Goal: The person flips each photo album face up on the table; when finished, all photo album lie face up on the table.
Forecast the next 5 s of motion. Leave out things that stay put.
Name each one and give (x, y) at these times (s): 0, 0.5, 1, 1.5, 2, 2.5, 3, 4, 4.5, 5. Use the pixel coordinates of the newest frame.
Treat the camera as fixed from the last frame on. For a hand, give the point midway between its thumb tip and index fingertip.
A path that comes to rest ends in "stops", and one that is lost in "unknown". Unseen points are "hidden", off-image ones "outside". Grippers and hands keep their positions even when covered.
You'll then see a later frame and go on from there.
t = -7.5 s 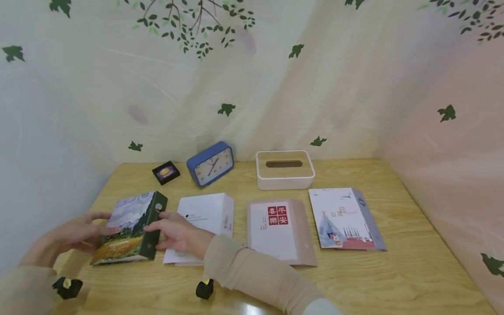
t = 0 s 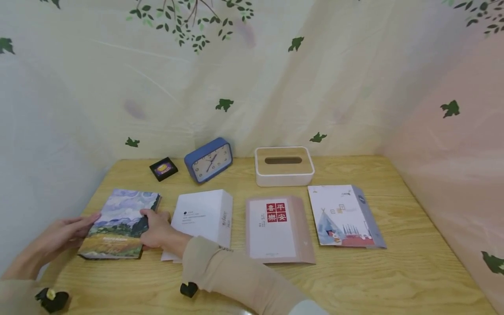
left hand: (98, 217) (96, 217) (98, 214) (108, 200) (152, 206) (173, 214) (178, 220) (184, 228) stops

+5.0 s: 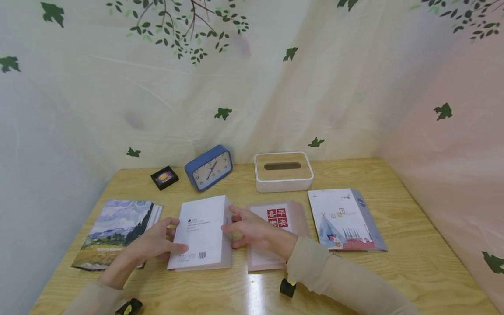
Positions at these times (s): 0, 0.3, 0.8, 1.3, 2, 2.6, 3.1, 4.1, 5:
white photo album: (201, 233) (201, 233) (200, 232) (200, 231) (200, 231) (202, 231) (202, 228) (195, 225) (192, 225)
left hand: (186, 235) (186, 235) (184, 234) (184, 234) (183, 232) (185, 233) (187, 231) (191, 227) (186, 222)
right hand: (226, 217) (225, 215) (227, 212) (230, 213) (228, 212) (227, 213) (223, 208) (208, 203) (202, 207)

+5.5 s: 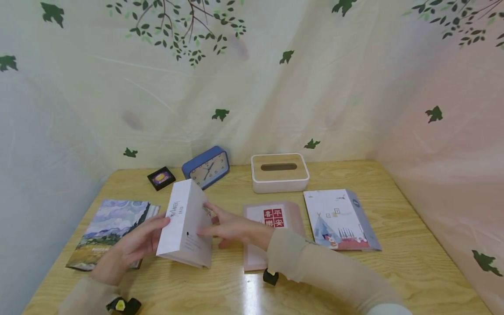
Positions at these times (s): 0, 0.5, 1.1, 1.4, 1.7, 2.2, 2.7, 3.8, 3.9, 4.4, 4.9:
left hand: (176, 216) (171, 215) (170, 220) (171, 222) (172, 221) (173, 222) (171, 222) (212, 217) (222, 222) (247, 230) (250, 230)
right hand: (202, 215) (201, 219) (206, 220) (207, 221) (209, 221) (211, 221) (211, 221) (248, 202) (259, 202) (293, 209) (293, 214)

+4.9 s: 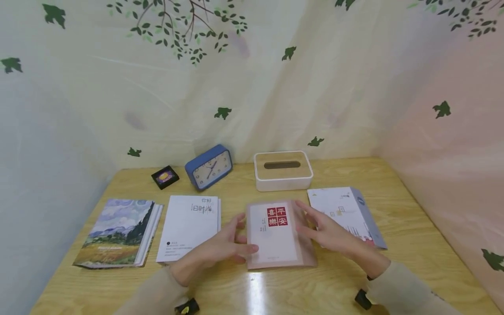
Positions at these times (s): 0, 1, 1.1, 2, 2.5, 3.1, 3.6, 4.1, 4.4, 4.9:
left hand: (253, 229) (256, 230) (257, 230) (256, 230) (257, 230) (263, 232) (269, 225) (270, 223) stops

